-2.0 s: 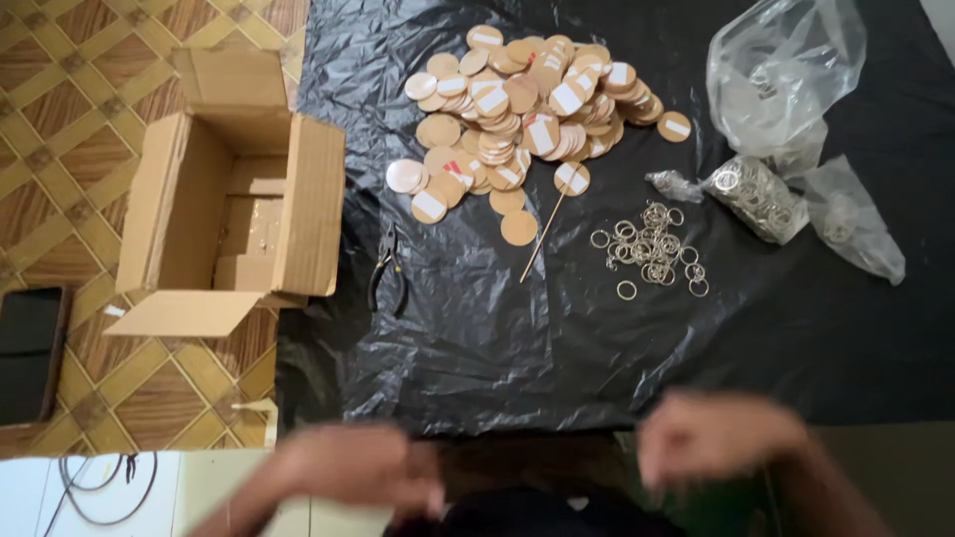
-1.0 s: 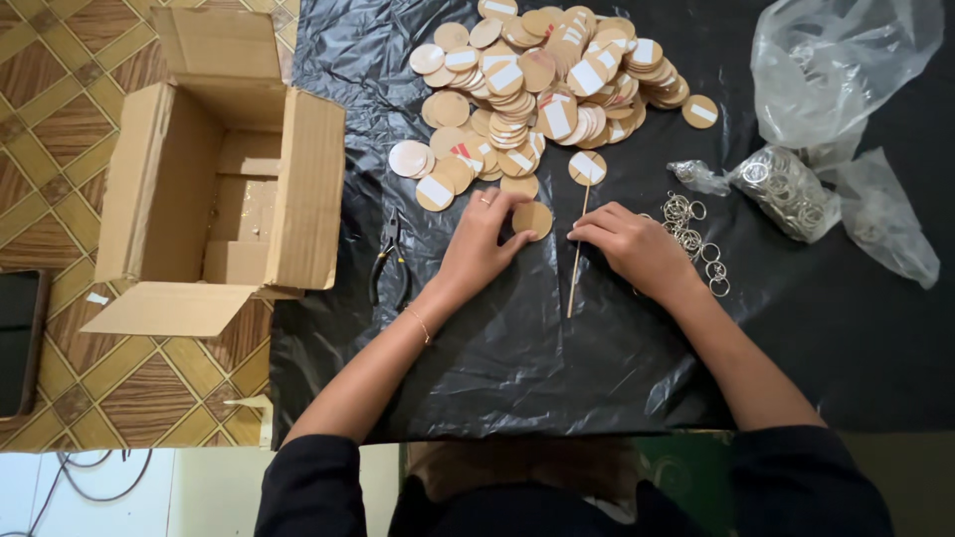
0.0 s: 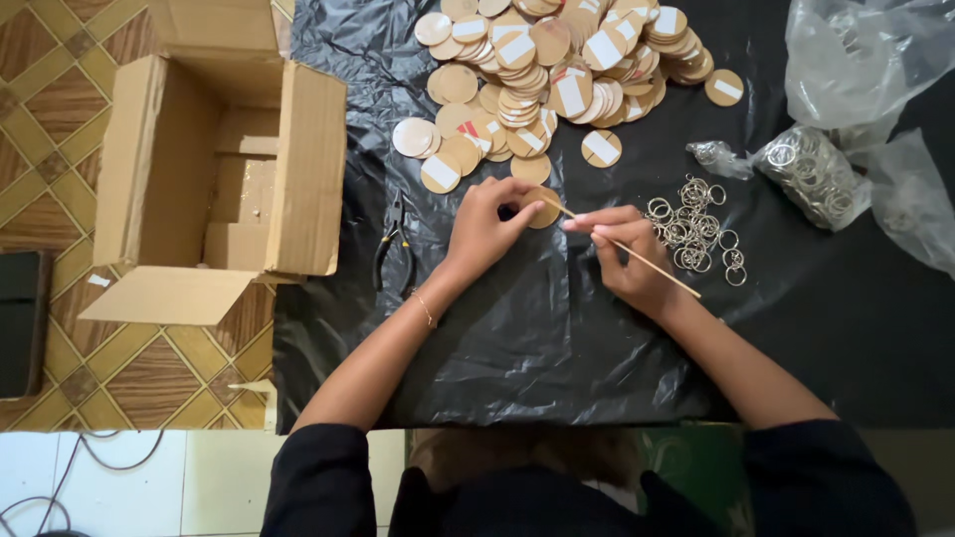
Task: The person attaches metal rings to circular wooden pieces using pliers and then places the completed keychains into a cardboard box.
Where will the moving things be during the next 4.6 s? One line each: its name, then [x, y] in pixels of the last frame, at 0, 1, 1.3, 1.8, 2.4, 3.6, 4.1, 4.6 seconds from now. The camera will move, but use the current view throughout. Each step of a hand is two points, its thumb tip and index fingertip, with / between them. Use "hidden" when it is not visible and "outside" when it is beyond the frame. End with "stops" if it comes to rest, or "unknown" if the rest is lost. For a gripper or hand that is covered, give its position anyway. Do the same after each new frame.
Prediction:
thin wooden stick: [619, 246] [593, 250] [591, 267] [566, 254] [561, 261] stops
metal key ring with chain: hidden hidden hidden hidden [658, 229] [582, 217] [579, 218] [568, 225]
left hand: [544, 206]/[536, 189] [550, 209]/[538, 196] [546, 209]/[534, 195] [536, 205]/[525, 187] [534, 206]/[526, 191] [580, 240]/[582, 211] [568, 226]/[558, 194] [566, 232]/[566, 216]
right hand: [586, 231]/[592, 232] [578, 231]/[571, 236] [581, 244]/[566, 244] [571, 242]/[565, 242] [663, 235]/[662, 220] [592, 216]/[590, 210] [595, 214]/[594, 207] [579, 230]/[577, 223]

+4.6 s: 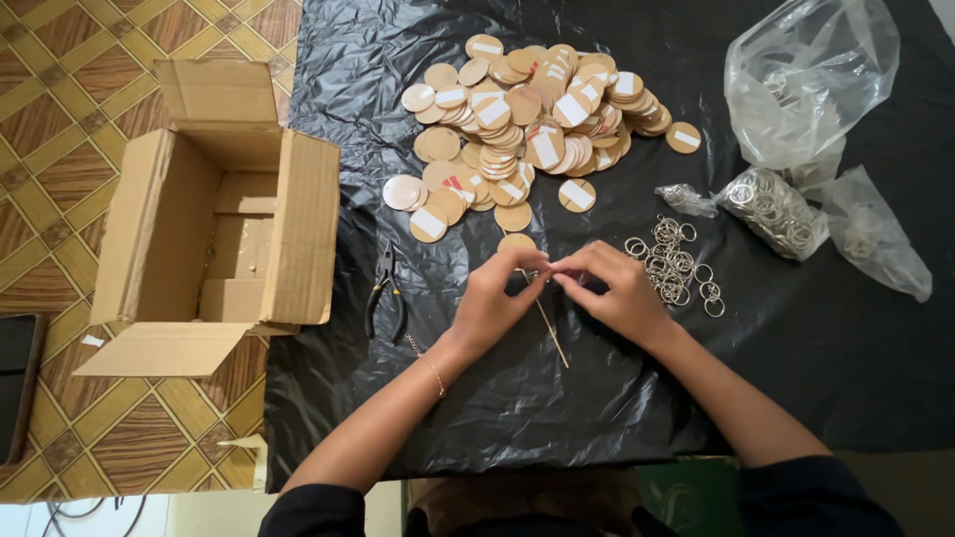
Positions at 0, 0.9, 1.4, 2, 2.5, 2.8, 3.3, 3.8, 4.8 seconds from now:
metal key ring with chain: [548, 270] [541, 277] [538, 275] [539, 267] [541, 260] [539, 256] stops
black and yellow pliers: [386, 291] [386, 291] [439, 273] [526, 243] [607, 240] [600, 240] [592, 241] stops
left hand: [546, 276]/[544, 261] [542, 272]/[536, 253] [542, 270]/[540, 258] [535, 262]/[529, 254] [543, 258]/[543, 247] [542, 258]/[542, 247] [537, 249]/[532, 232] [538, 248]/[530, 233] [536, 248]/[535, 240]
right hand: [558, 274]/[555, 268] [378, 313]/[397, 297] [373, 307]/[380, 276] [535, 207]/[536, 231] [618, 251]/[613, 278] [619, 252]/[615, 286] [599, 264]/[609, 269] [600, 257]/[604, 258] [603, 259]/[609, 253]

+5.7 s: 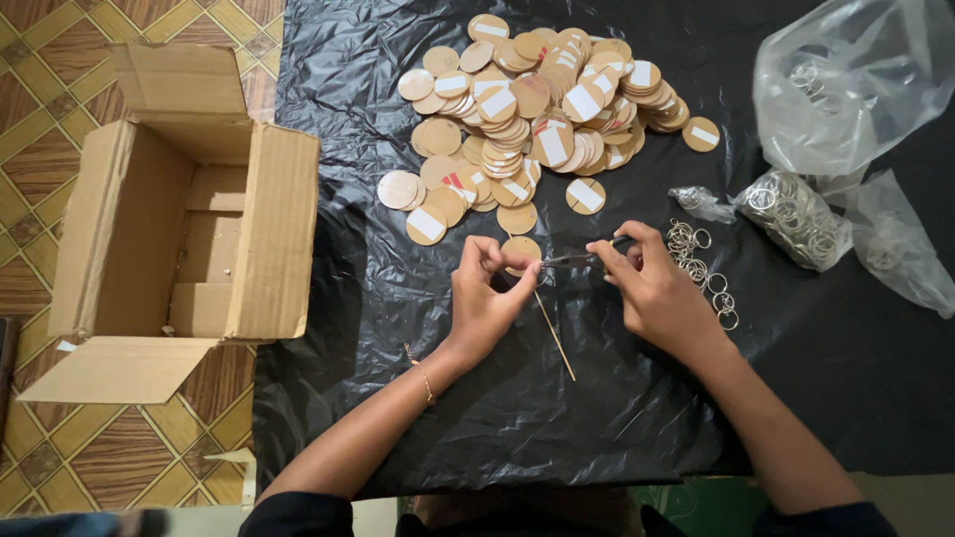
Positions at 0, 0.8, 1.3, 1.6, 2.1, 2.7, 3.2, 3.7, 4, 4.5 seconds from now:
left hand: [535, 266]/[501, 261] [540, 272]/[507, 277] [538, 270]/[506, 271] [538, 270]/[506, 272] [538, 268]/[503, 270] [539, 264]/[495, 259] [511, 257]/[492, 246] [526, 277]/[510, 247] [531, 290]/[517, 247] [528, 254]/[527, 233]

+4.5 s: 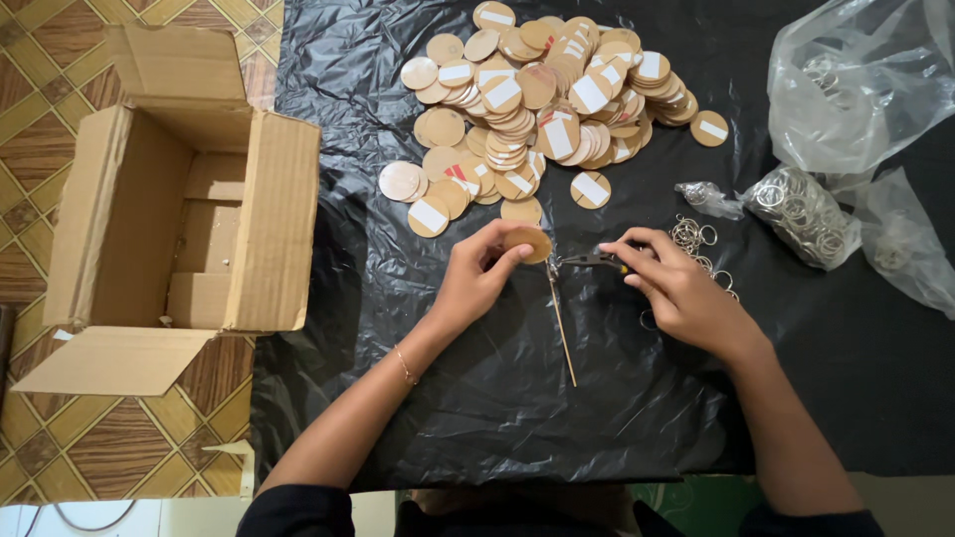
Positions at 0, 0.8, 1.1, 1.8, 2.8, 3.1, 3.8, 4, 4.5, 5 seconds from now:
round wooden disc: [527, 245] [539, 258] [541, 266] [544, 289] [536, 292] [534, 281] [530, 264] [528, 261] [525, 259] [509, 249]
metal key ring with chain: [554, 270] [551, 280] [551, 291] [560, 314] [554, 310] [559, 289] [554, 270] [553, 269] [552, 263] [535, 242]
black and yellow pliers: [609, 260] [607, 271] [607, 279] [608, 303] [609, 293] [613, 276] [604, 265] [601, 269] [585, 289] [616, 279]
left hand: [533, 249]/[533, 228] [543, 261]/[556, 245] [547, 266]/[561, 258] [548, 288]/[565, 281] [550, 298]/[559, 300] [561, 296]/[559, 283] [545, 264]/[551, 259] [545, 262]/[549, 257] [544, 258]/[548, 251] [530, 242]/[529, 236]
right hand: [625, 276]/[606, 245] [621, 286]/[599, 257] [622, 291]/[597, 264] [625, 309]/[592, 291] [629, 308]/[602, 280] [630, 292]/[609, 262] [618, 286]/[605, 249] [615, 288]/[594, 265] [596, 307]/[599, 290] [614, 290]/[614, 302]

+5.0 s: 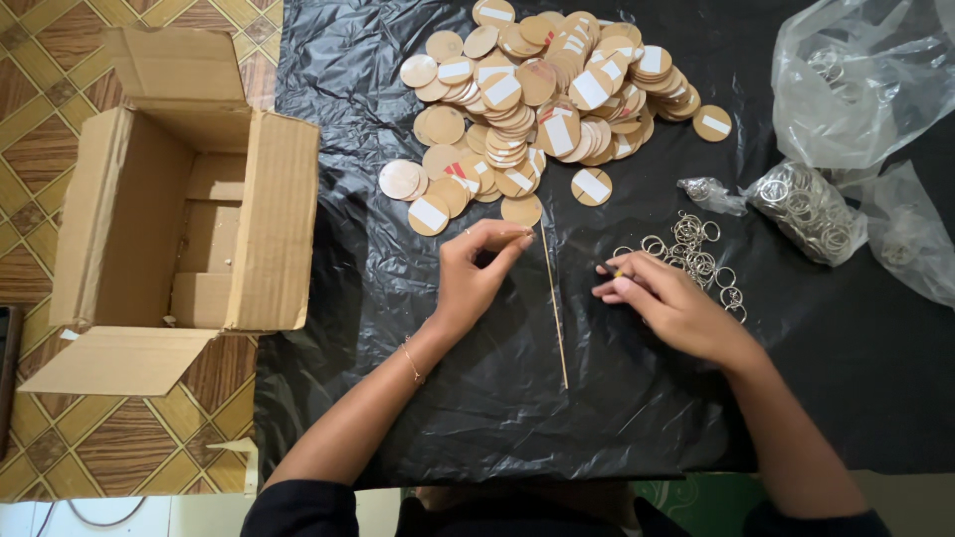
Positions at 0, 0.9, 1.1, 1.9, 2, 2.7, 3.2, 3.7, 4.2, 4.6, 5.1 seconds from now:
metal key ring with chain: [533, 239] [546, 252] [546, 254] [546, 254] [545, 253] [544, 253] [545, 254] stops
black and yellow pliers: [615, 276] [601, 251] [602, 254] [595, 256] [592, 256] [590, 258] stops
left hand: [529, 239]/[527, 233] [539, 252]/[539, 242] [541, 251]/[540, 242] [540, 252]/[535, 243] [539, 251]/[535, 242] [535, 246]/[534, 236] [541, 250]/[539, 238] [541, 254]/[540, 242] stops
right hand: [613, 286]/[614, 298] [610, 273]/[614, 268] [614, 275]/[616, 271] [602, 274]/[602, 274] [599, 276]/[597, 276] [591, 285]/[593, 278] [591, 289]/[590, 281] [590, 287]/[595, 280] [591, 285]/[594, 280] [594, 283]/[598, 280] [599, 282]/[602, 283]

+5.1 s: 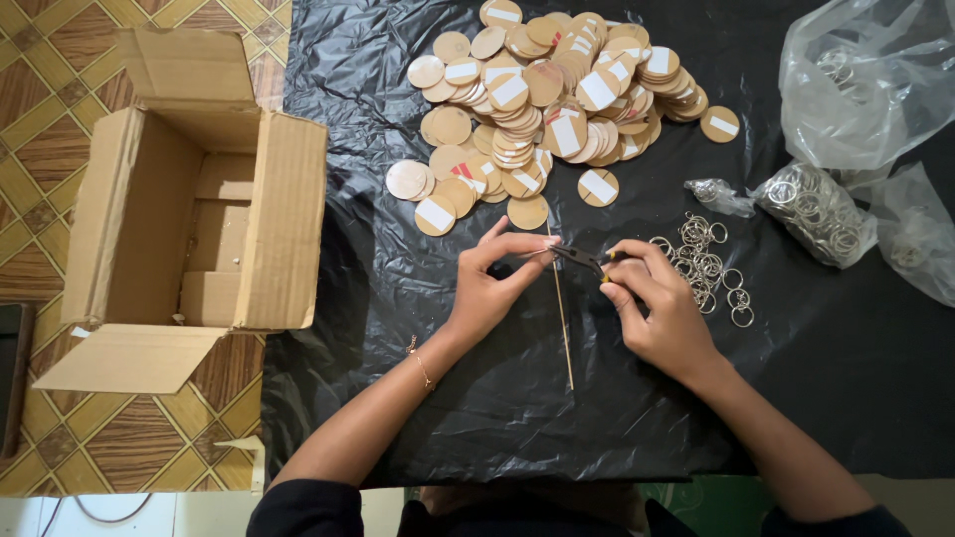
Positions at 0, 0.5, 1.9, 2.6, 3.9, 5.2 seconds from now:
round wooden disc: [530, 254] [524, 252] [578, 305] [590, 307] [233, 215] hidden
metal key ring with chain: [557, 258] [554, 257] [614, 269] [623, 263] hidden hidden
black and yellow pliers: [601, 264] [602, 261] [692, 235] [704, 233] [636, 266] [635, 274]
left hand: [552, 258]/[551, 247] [547, 254]/[546, 246] [584, 305]/[592, 279] [578, 304]/[593, 289] [226, 168]/[243, 170] [292, 223]/[271, 228]
right hand: [605, 282]/[608, 283] [605, 285]/[611, 282] [629, 257]/[675, 289] [634, 250]/[667, 264] [593, 283]/[611, 287] [602, 283]/[606, 289]

